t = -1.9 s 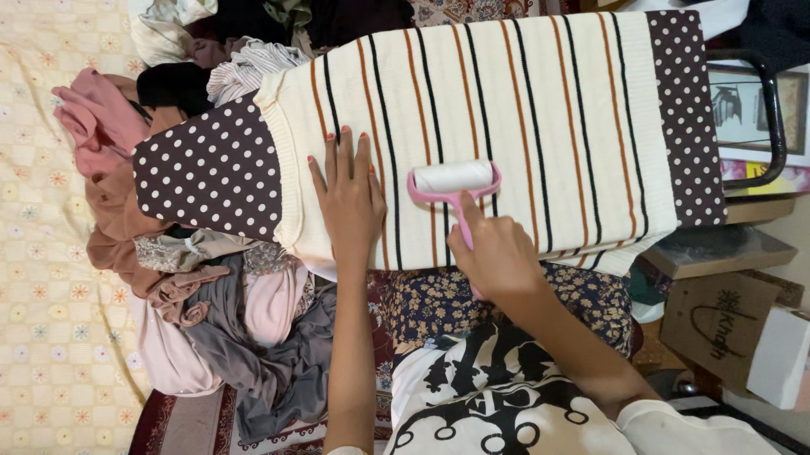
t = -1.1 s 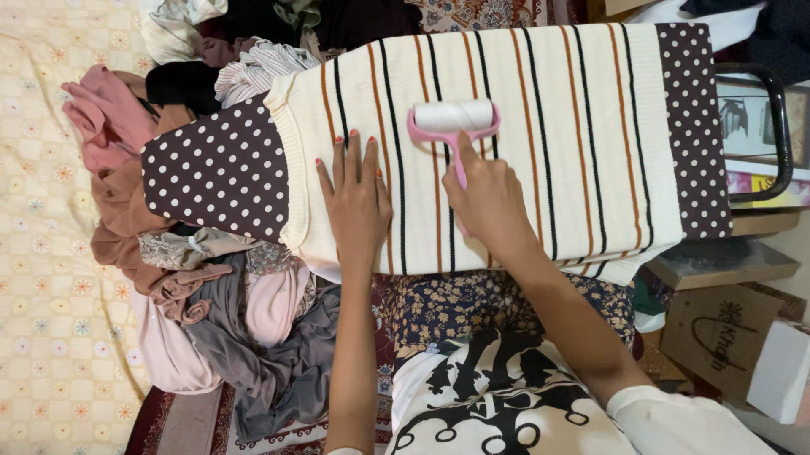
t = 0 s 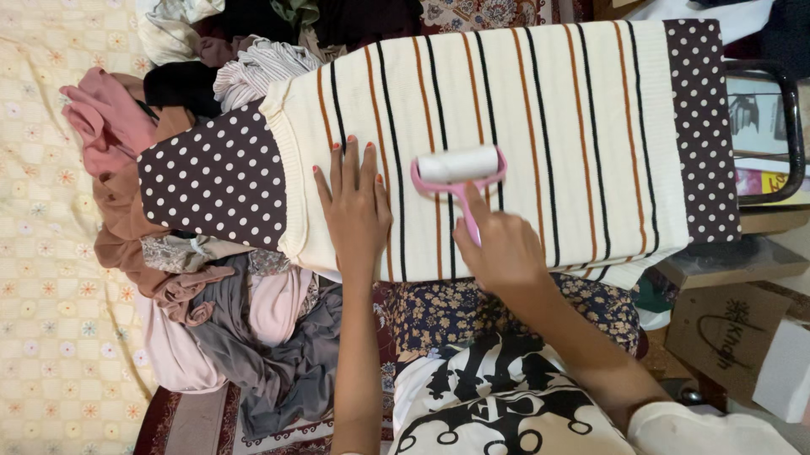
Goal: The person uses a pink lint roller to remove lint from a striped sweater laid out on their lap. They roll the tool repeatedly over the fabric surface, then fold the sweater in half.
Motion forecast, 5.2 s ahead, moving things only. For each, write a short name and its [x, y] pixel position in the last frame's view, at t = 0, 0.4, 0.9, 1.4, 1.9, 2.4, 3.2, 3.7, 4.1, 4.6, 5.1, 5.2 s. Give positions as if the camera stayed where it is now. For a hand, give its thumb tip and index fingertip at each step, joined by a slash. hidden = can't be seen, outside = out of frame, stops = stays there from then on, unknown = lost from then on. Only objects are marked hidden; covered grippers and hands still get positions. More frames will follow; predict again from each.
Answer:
pink lint roller: [459, 174] [455, 155] [451, 119] [450, 120] [451, 145] [451, 141] [450, 113] [450, 123] [444, 72] [444, 70] [449, 113] [446, 91]
left hand: [377, 179]/[369, 146] [377, 179]/[369, 146] [385, 160]/[369, 119] [379, 137]/[365, 97] [376, 139]/[364, 98] [376, 140]/[365, 102] stops
right hand: [467, 221]/[474, 184] [462, 201]/[468, 164] [451, 161]/[461, 128] [452, 163]/[460, 127] [454, 189]/[463, 153] [458, 181]/[463, 145] [450, 156]/[460, 123] [450, 164]/[460, 129] [441, 114]/[452, 79] [441, 110]/[453, 76] [448, 157]/[461, 120] [445, 134]/[455, 96]

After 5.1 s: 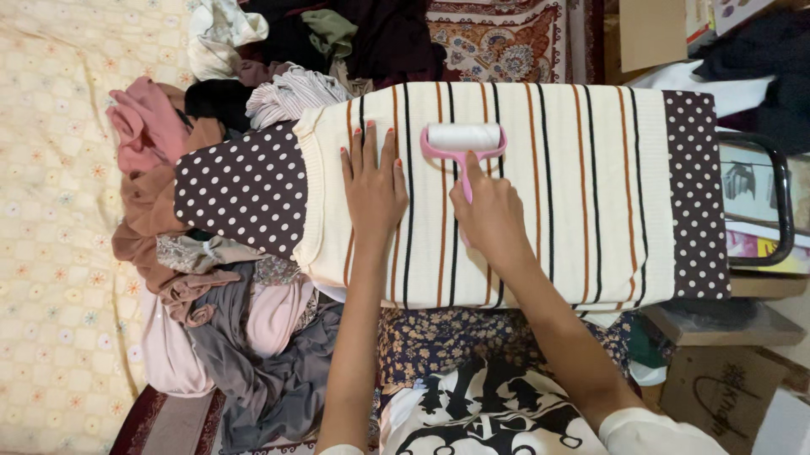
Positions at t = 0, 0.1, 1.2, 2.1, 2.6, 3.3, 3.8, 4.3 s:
pink lint roller: [463, 147] [463, 127] [468, 145] [462, 106] [429, 136] [425, 120] [427, 140] [428, 144]
left hand: [396, 164]/[389, 130] [396, 164]/[389, 131] [395, 166]/[389, 135] [395, 165]/[388, 137] [363, 164]/[354, 138] stops
right hand: [458, 187]/[473, 155] [458, 165]/[470, 132] [460, 182]/[473, 147] [457, 140]/[468, 110] [426, 174]/[438, 141] [423, 154]/[433, 123] [423, 179]/[437, 146] [427, 183]/[436, 149]

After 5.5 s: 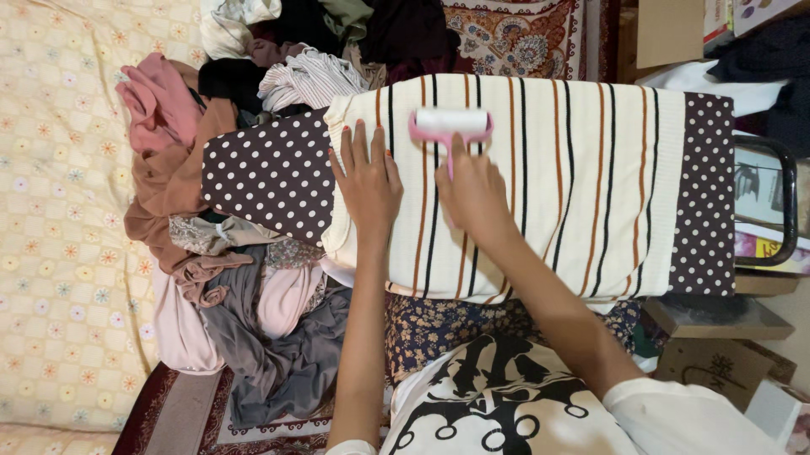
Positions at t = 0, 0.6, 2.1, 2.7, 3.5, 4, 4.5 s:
pink lint roller: [451, 130] [450, 140] [455, 226] [480, 193] [481, 205] [495, 205] [450, 227]
left hand: [385, 156]/[378, 129] [386, 156]/[379, 129] [387, 154]/[381, 128] [386, 178]/[380, 150] [365, 209]/[344, 191] [350, 239]/[322, 235] [328, 243]/[333, 251]
right hand: [444, 166]/[458, 135] [449, 173]/[458, 144] [457, 265]/[468, 231] [527, 206]/[507, 162] [526, 207]/[508, 186] [537, 208]/[516, 187] [486, 238]/[475, 218]

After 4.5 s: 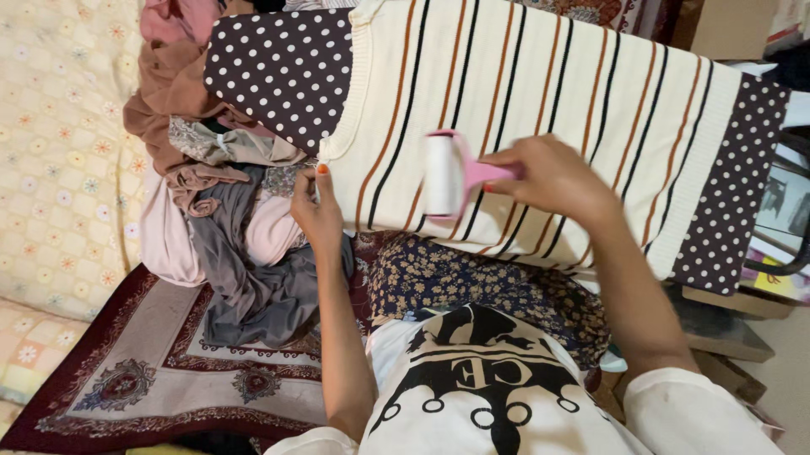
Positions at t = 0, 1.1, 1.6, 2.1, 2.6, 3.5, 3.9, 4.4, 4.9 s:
pink lint roller: [452, 174] [411, 194] [460, 197] [400, 183] [362, 166] [430, 180] [390, 143] [439, 163] [438, 158]
left hand: [322, 168]/[325, 179] [315, 168]/[324, 176] [315, 169]/[324, 180] [306, 173]/[321, 182] [299, 178]/[321, 181] [307, 173]/[321, 183] [324, 175]/[329, 183] stops
right hand: [486, 192]/[479, 171] [448, 213]/[441, 189] [497, 219]/[493, 193] [432, 209]/[433, 184] [393, 193]/[396, 160] [466, 204]/[466, 174] [416, 167]/[418, 141] [471, 188]/[470, 163] [470, 183]/[469, 156]

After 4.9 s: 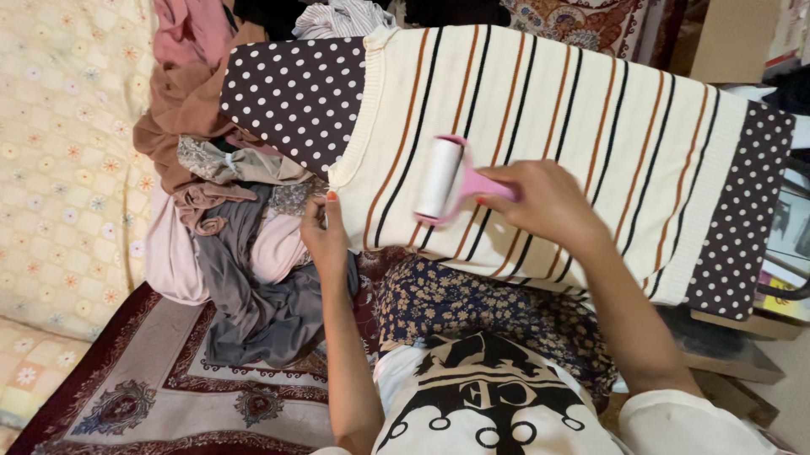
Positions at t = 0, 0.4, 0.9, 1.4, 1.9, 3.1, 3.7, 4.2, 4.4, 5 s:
pink lint roller: [447, 179] [399, 168] [447, 186] [431, 175] [375, 158] [463, 187] [487, 194] [459, 187] [499, 180] [445, 158]
left hand: [331, 197]/[336, 209] [342, 188]/[331, 187] [328, 188]/[328, 191] [330, 189]/[331, 189] [329, 188]/[332, 190] [332, 189]/[312, 179] [357, 163]/[343, 153] [347, 160]/[333, 154] [344, 161]/[332, 153] [341, 164]/[332, 155]
right hand: [478, 203]/[477, 177] [427, 193]/[428, 165] [478, 214]/[477, 188] [462, 201]/[460, 176] [406, 187]/[406, 154] [494, 212]/[494, 187] [521, 220]/[522, 191] [497, 214]/[493, 188] [541, 208]/[538, 183] [482, 184]/[481, 165]

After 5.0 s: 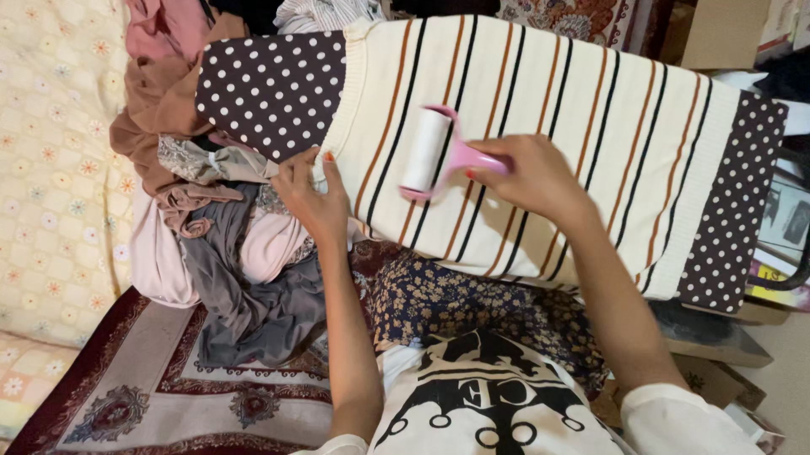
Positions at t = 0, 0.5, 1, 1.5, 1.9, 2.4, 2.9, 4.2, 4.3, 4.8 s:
pink lint roller: [434, 153] [369, 124] [427, 141] [440, 140] [405, 135] [472, 157] [464, 157] [442, 159] [475, 168] [396, 155]
right hand: [471, 179]/[471, 159] [406, 148]/[404, 119] [464, 161]/[458, 138] [477, 163]/[473, 137] [442, 162]/[434, 138] [507, 183]/[509, 152] [501, 184]/[500, 157] [480, 187]/[471, 160] [513, 194]/[509, 166] [440, 183]/[430, 154]

